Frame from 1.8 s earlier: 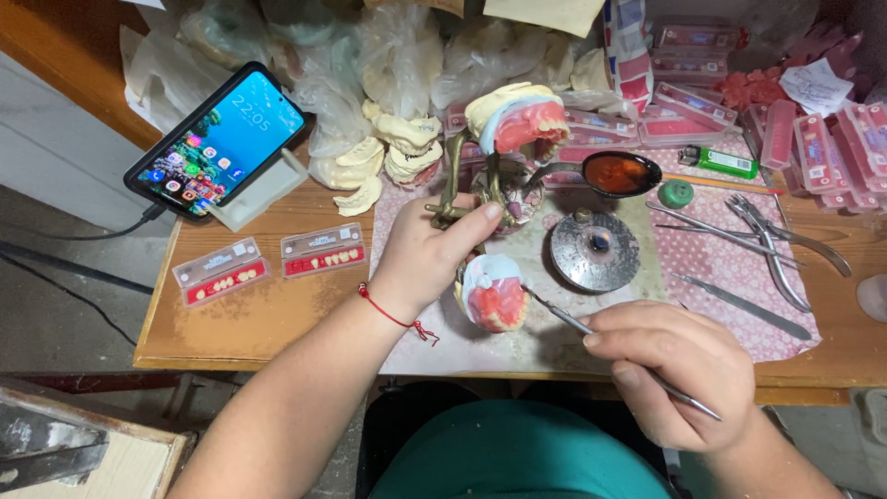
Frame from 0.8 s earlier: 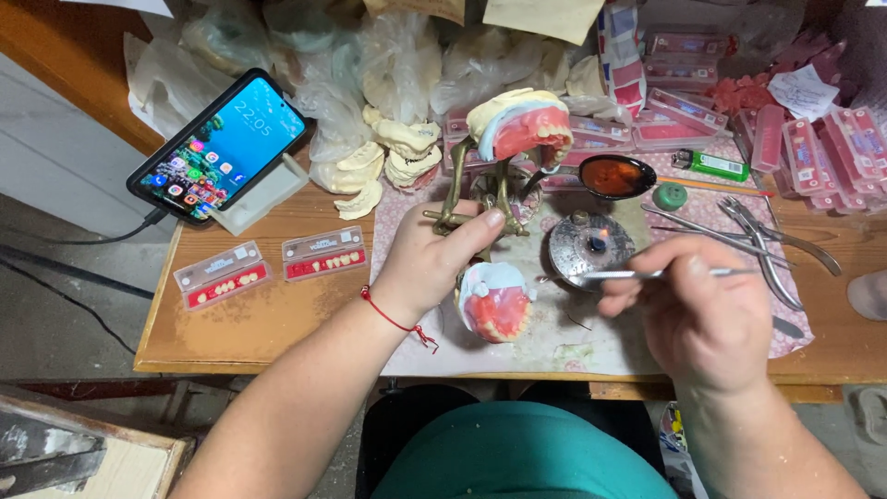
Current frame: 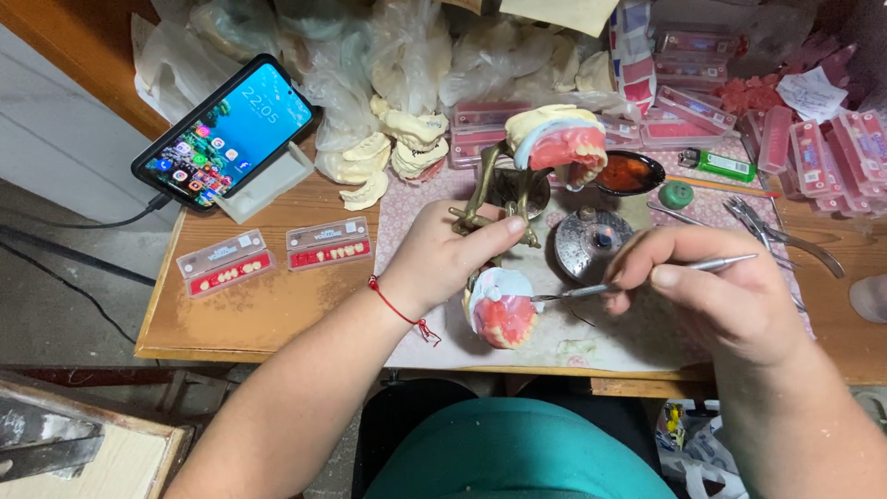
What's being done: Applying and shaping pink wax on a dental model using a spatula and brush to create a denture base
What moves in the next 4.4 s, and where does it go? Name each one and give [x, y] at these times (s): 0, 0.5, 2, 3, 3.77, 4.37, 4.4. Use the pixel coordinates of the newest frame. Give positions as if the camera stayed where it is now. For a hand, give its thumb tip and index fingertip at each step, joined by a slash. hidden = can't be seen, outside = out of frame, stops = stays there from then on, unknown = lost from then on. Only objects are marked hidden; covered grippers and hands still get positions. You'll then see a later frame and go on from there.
double-ended metal wax spatula: [638, 281] [638, 283] [624, 301] [616, 301] [622, 305] [614, 321] [614, 317]
right hand: [652, 276]/[626, 286] [643, 276]/[621, 295] [656, 290]/[623, 296] [638, 295]/[606, 304] [652, 303]/[615, 306] [648, 317]/[599, 317] [647, 317]/[598, 315]

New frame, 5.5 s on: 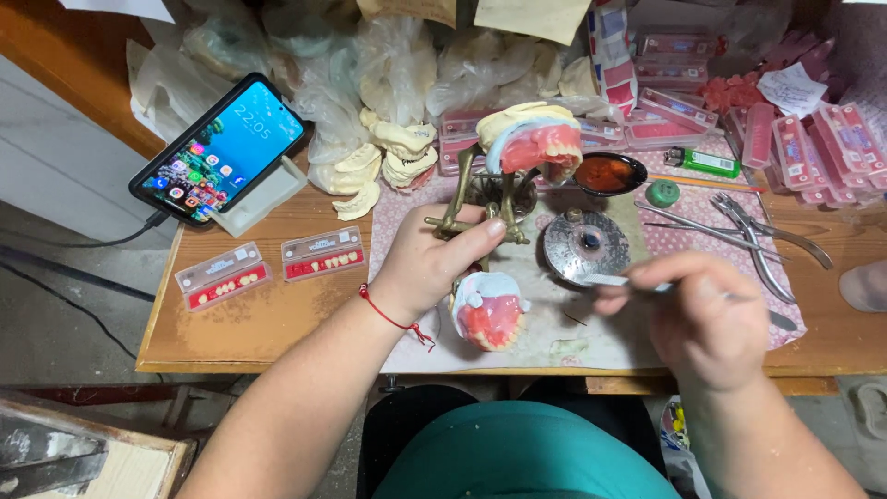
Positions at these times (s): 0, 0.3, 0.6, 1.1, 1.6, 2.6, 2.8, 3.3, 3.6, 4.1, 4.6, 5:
brass articulator with pink wax denture models: [496, 223] [494, 218] [491, 215] [493, 218] [493, 220] [492, 223] [491, 221] [491, 221] [491, 222] [488, 217] [480, 203] [479, 204]
double-ended metal wax spatula: [663, 287] [719, 209] [724, 212] [617, 303] [619, 299] [598, 300] [596, 306] [601, 306] [604, 336] [731, 239] [679, 262] [676, 264]
left hand: [498, 227]/[466, 260] [494, 220]/[488, 255] [493, 219]/[481, 252] [494, 221]/[483, 253] [492, 222]/[472, 254] [492, 224]/[467, 258] [491, 223]/[472, 258] [491, 224]/[465, 257] [491, 223]/[459, 257] [487, 218]/[492, 246] [480, 204]/[485, 232] [479, 206]/[490, 218]
right hand: [687, 282]/[642, 280] [731, 189]/[690, 189] [746, 193]/[705, 194] [646, 296]/[607, 300] [646, 297]/[612, 296] [620, 298]/[588, 301] [624, 307]/[588, 310] [638, 307]/[590, 304] [643, 341]/[588, 335] [727, 223]/[709, 222] [690, 250]/[661, 248] [691, 252]/[662, 250]

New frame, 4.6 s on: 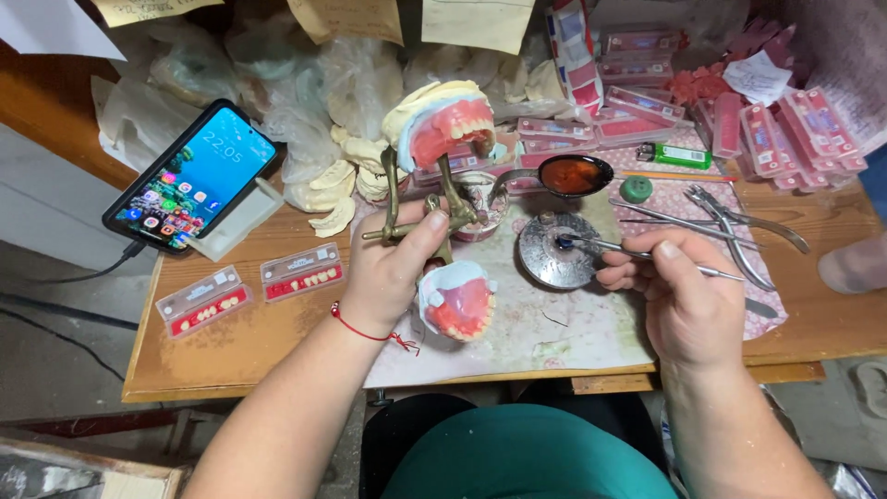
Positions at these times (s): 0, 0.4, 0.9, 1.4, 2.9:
double-ended metal wax spatula: [649, 258] [647, 260] [650, 261] [647, 262] [609, 344]
left hand: [442, 214]/[452, 242] [442, 216]/[457, 227] [442, 214]/[446, 243] [439, 217]/[438, 252] [443, 223]/[461, 223]
right hand: [658, 245]/[631, 244] [659, 247]/[633, 246] [663, 248]/[637, 249] [660, 250]/[637, 249] [612, 355]/[583, 340]

